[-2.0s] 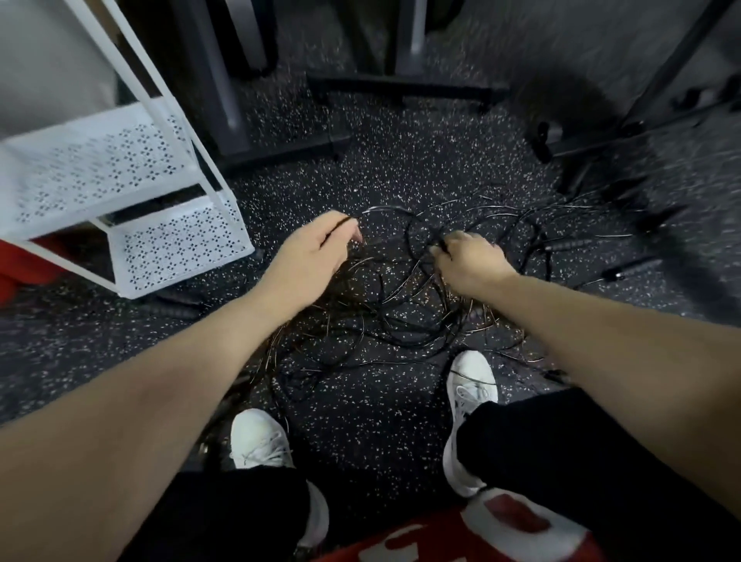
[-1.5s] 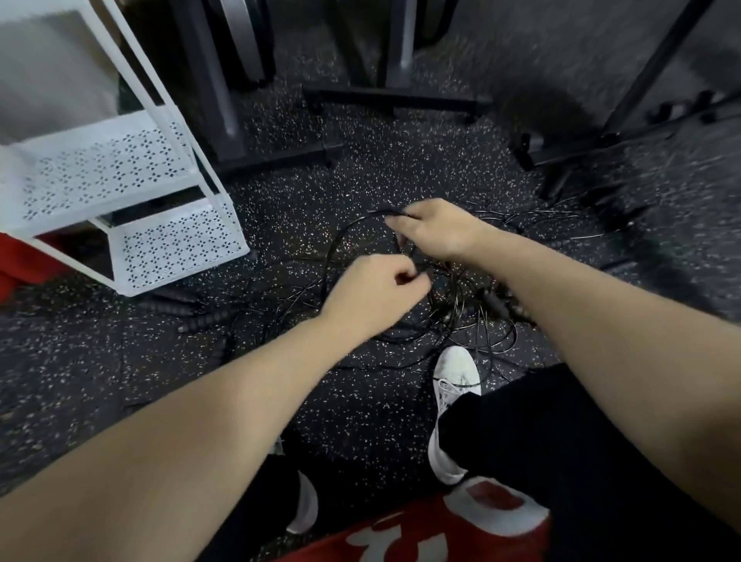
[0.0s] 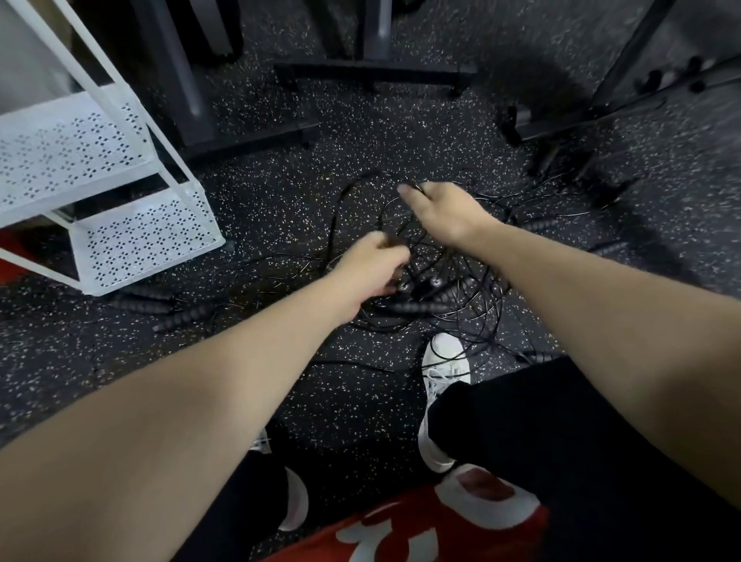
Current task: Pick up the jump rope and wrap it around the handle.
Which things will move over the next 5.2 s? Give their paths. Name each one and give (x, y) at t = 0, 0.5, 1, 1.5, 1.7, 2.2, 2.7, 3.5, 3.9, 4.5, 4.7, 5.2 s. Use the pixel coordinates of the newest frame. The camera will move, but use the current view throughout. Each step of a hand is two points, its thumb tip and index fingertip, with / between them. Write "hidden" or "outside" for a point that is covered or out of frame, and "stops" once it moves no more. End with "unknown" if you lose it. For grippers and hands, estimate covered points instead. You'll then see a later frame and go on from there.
black jump rope with foam handles: (417, 284) (386, 323) (382, 286) (375, 303) (362, 306) (364, 276) (351, 239) (324, 227) (287, 208) (284, 213) (261, 183) (238, 175)
left hand: (406, 257)/(409, 246) (399, 244)/(413, 251) (318, 140)/(344, 159) (388, 229)/(374, 233) (377, 277)/(374, 284) (365, 239)/(376, 246) (347, 210)/(384, 251) (323, 208)/(341, 235) (265, 169)/(309, 217) (280, 196)/(292, 199) (262, 170)/(261, 172) (223, 164)/(262, 181)
right hand: (401, 184)/(416, 214) (369, 173)/(353, 198) (355, 240)/(365, 263) (376, 153)/(368, 211) (376, 163)/(354, 208) (376, 150)/(344, 170) (371, 121)/(365, 140) (350, 140)/(348, 160) (368, 119)/(371, 147) (346, 141)/(353, 181) (334, 160)/(324, 161) (290, 176)/(284, 173)

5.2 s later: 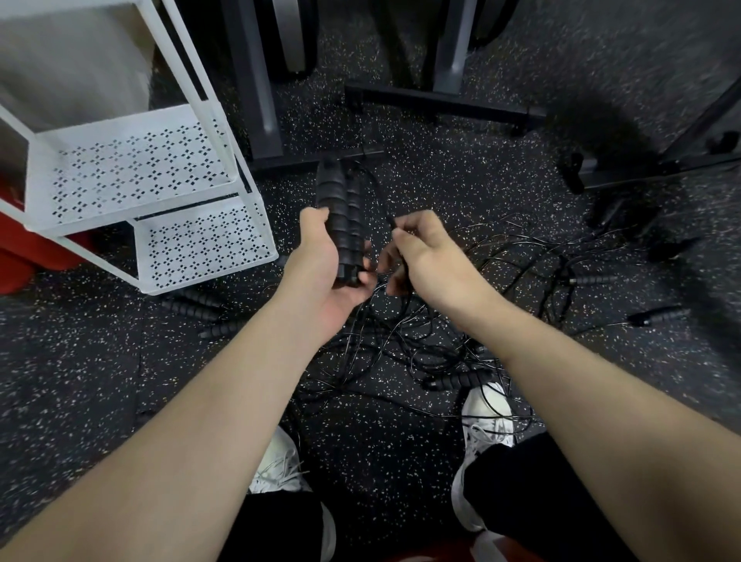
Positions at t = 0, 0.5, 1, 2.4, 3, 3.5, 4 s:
black jump rope with foam handles: (342, 222) (340, 219) (328, 219) (390, 231) (430, 343) (401, 334) (365, 281)
left hand: (329, 211)/(362, 229) (325, 198)/(360, 221) (356, 217)/(361, 233) (390, 265)/(413, 270) (396, 374)/(409, 337) (390, 361)/(389, 349) (374, 298)/(370, 294)
right hand: (395, 231)/(387, 226) (363, 249)/(357, 220) (362, 264)/(346, 228) (419, 288)/(450, 305) (417, 301)/(435, 298) (381, 301)/(408, 296) (372, 282)/(360, 280)

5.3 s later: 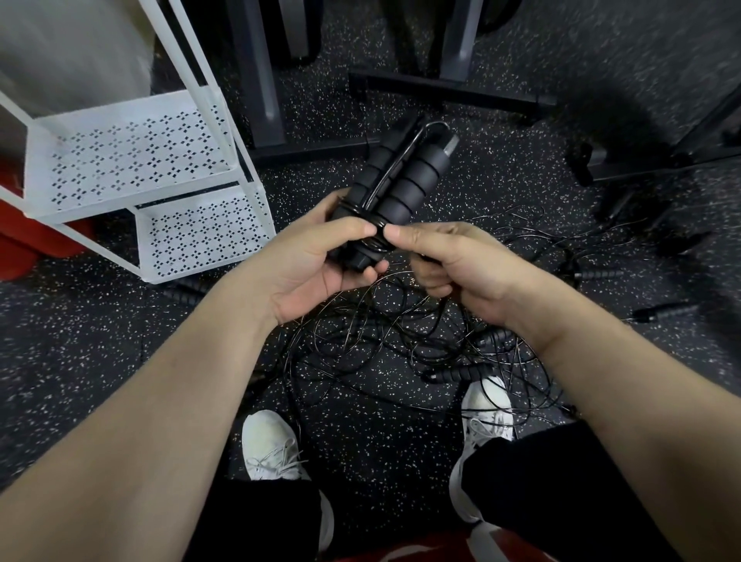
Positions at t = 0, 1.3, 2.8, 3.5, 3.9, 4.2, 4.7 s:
black jump rope with foam handles: (391, 197) (392, 205) (397, 195) (336, 169) (426, 250) (434, 292) (417, 327)
left hand: (380, 233)/(379, 203) (378, 212)/(386, 210) (359, 184)/(375, 209) (313, 182)/(325, 206) (391, 227)/(396, 264) (413, 246)/(416, 284) (411, 284)/(380, 304)
right hand: (387, 236)/(387, 258) (383, 247)/(376, 256) (377, 238)/(381, 249) (396, 256)/(386, 281) (400, 285)/(407, 289) (441, 305)/(451, 295) (399, 263)/(418, 288)

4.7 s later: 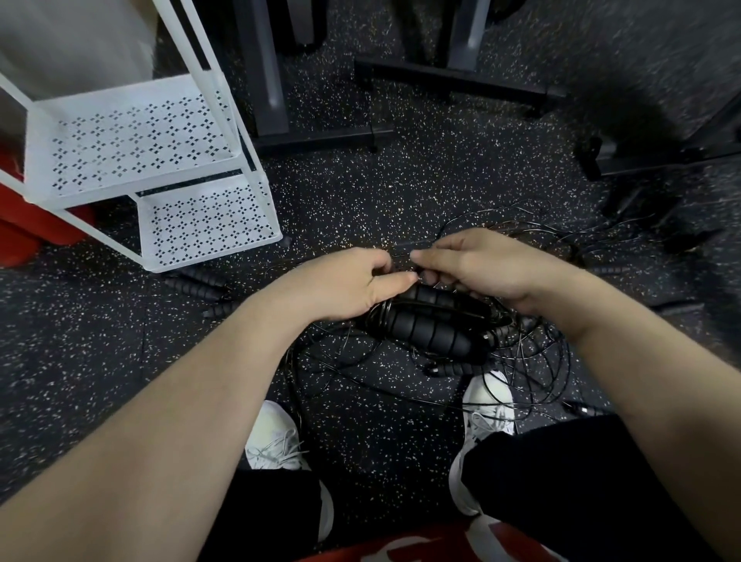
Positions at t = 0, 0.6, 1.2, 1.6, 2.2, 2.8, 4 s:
black jump rope with foam handles: (423, 319) (406, 277) (389, 218) (397, 198) (397, 200) (406, 197) (333, 161)
left hand: (416, 275)/(385, 295) (399, 232)/(381, 250) (342, 188)/(347, 221) (338, 184)/(354, 202) (331, 167)/(360, 239) (337, 163)/(350, 193) (309, 166)/(323, 196)
right hand: (405, 253)/(424, 279) (416, 217)/(417, 263) (364, 241)/(372, 267) (379, 226)/(387, 237) (387, 221)/(387, 238) (383, 223)/(398, 240) (423, 242)/(423, 281)

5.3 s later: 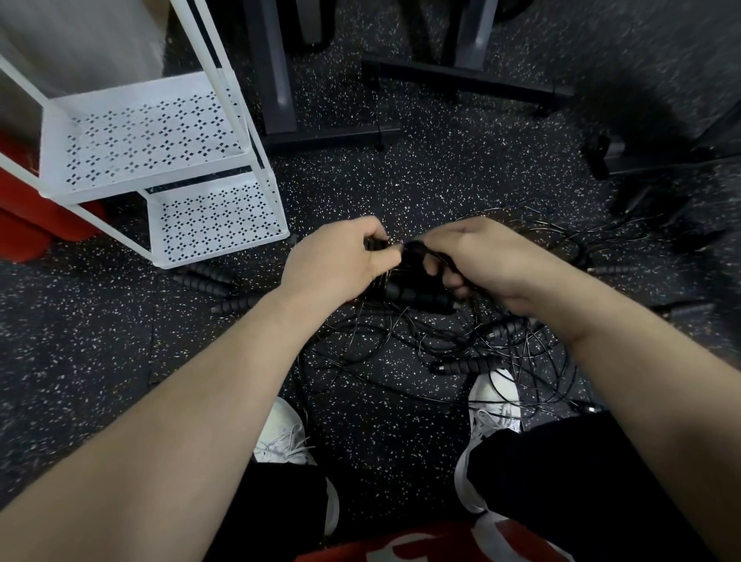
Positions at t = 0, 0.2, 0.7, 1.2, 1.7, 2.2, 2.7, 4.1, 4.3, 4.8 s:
black jump rope with foam handles: (408, 280) (405, 259) (400, 243) (395, 237) (391, 199) (404, 208) (408, 198) (406, 197) (391, 183) (403, 200)
left hand: (404, 242)/(388, 246) (401, 224)/(385, 226) (389, 189)/(394, 221) (381, 194)/(385, 215) (361, 186)/(369, 215) (362, 215)/(383, 233) (315, 187)/(375, 204) (401, 185)/(396, 177) (373, 176)/(380, 188) (384, 192)/(401, 203)
right hand: (425, 238)/(420, 268) (426, 227)/(407, 226) (408, 232)/(390, 207) (382, 238)/(396, 230) (391, 224)/(385, 208) (388, 233)/(391, 216) (388, 227)/(401, 223) (426, 180)/(424, 216) (425, 199)/(424, 220) (434, 198)/(425, 199)

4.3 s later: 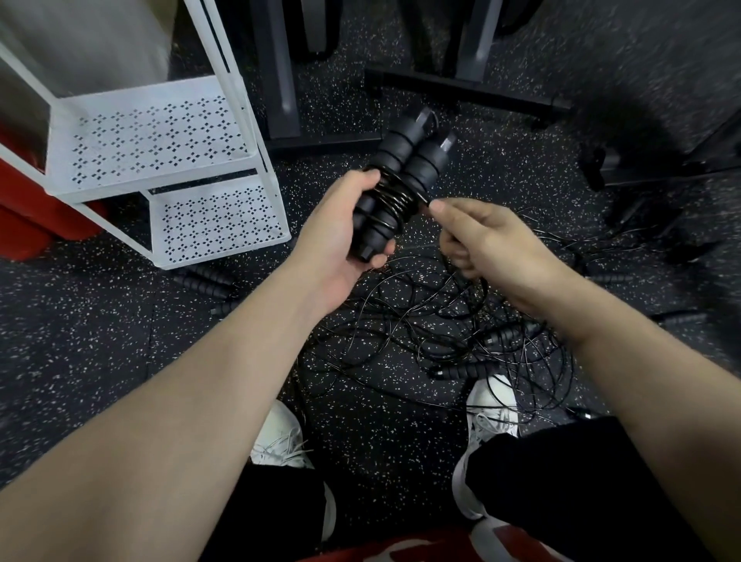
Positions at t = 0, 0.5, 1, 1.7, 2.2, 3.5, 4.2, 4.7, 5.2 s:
black jump rope with foam handles: (399, 188) (410, 204) (399, 217) (387, 214) (400, 221) (442, 312) (413, 286) (404, 248) (377, 230)
left hand: (381, 181)/(387, 193) (392, 196)/(407, 208) (377, 216)/(394, 219) (403, 180)/(403, 223) (413, 199)/(418, 237) (441, 349)/(431, 306) (428, 312)/(387, 270) (406, 273)/(390, 218) (404, 235)/(369, 211)
right hand: (433, 203)/(432, 224) (441, 203)/(431, 204) (426, 216)/(427, 212) (425, 205)/(419, 222) (454, 226)/(450, 254) (445, 285)/(469, 277) (418, 255)/(415, 274) (411, 263)/(395, 250) (426, 232)/(422, 265)

